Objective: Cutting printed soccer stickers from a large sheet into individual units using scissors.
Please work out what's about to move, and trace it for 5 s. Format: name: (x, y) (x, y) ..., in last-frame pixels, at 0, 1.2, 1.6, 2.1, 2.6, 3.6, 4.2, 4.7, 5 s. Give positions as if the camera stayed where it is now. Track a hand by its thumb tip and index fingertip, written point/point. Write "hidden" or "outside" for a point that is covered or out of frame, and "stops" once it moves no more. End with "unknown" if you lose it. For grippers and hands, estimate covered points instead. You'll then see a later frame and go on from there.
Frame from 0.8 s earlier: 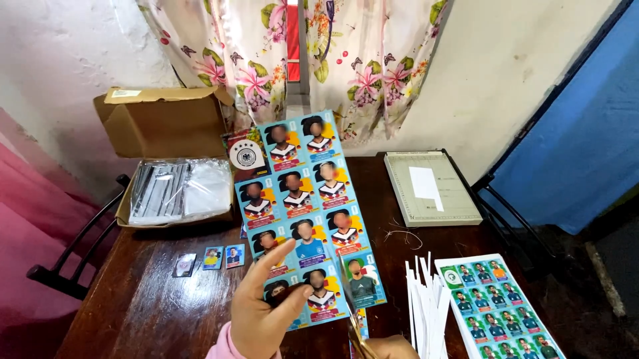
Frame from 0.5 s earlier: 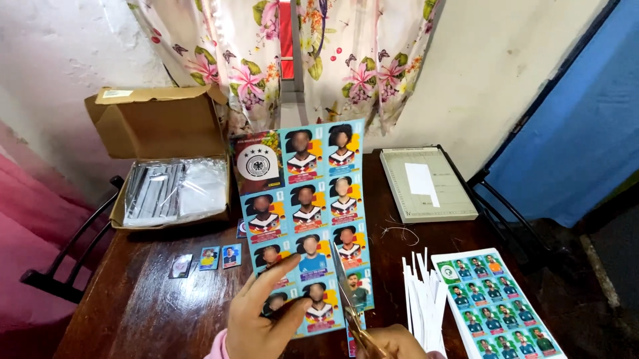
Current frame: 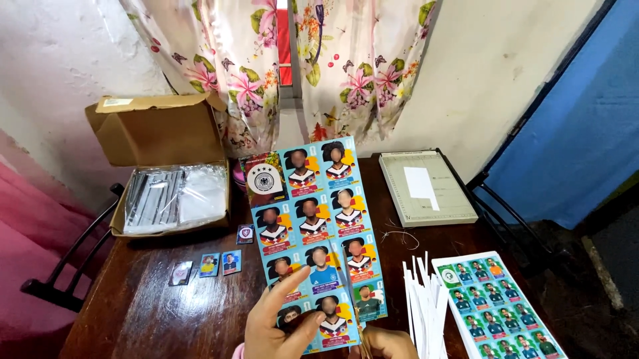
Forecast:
gold-handled scissors: (359, 327) (347, 335) (344, 311) (354, 318) (350, 318) (352, 310) (358, 307) stops
light blue Germany sticker sheet: (313, 239) (298, 252) (302, 267) (326, 279) (321, 279) (324, 287) (329, 292) (319, 294) (321, 298)
left hand: (319, 316)/(306, 272) (287, 291)/(273, 246) (289, 300)/(279, 256) (308, 312)/(302, 269) (305, 313)/(298, 269) (307, 321)/(301, 280) (313, 325)/(309, 284) stops
right hand: (354, 352)/(352, 343) (354, 350)/(365, 354) (358, 350)/(363, 353) (343, 343)/(340, 326) (342, 343)/(352, 342) (348, 335)/(344, 325) (353, 326)/(350, 324) stops

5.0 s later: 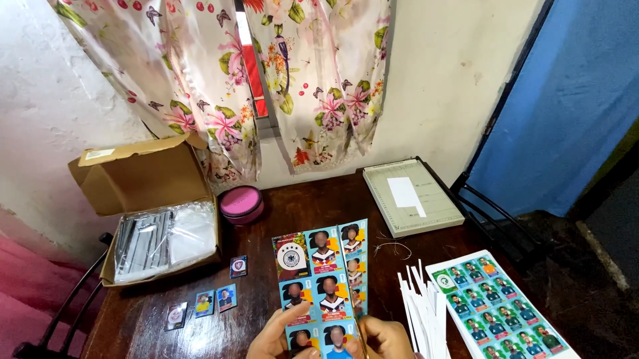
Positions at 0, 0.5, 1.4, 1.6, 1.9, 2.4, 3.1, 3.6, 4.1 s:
gold-handled scissors: (357, 324) (356, 298) (355, 338) (353, 339) (353, 341) (348, 349) (344, 354) (341, 352) (346, 340)
light blue Germany sticker sheet: (316, 317) (297, 300) (284, 228) (289, 227) (287, 227) (273, 241) stops
single-column sticker strip: (357, 274) (351, 335) stops
left hand: (315, 348)/(306, 307) (296, 319)/(290, 296) (292, 278)/(275, 227) (298, 278)/(280, 227) (299, 281)/(281, 230) (287, 288)/(268, 239) (287, 291)/(270, 242) stops
right hand: (348, 340)/(354, 341) (349, 322)/(354, 333) outside outside outside outside outside outside outside

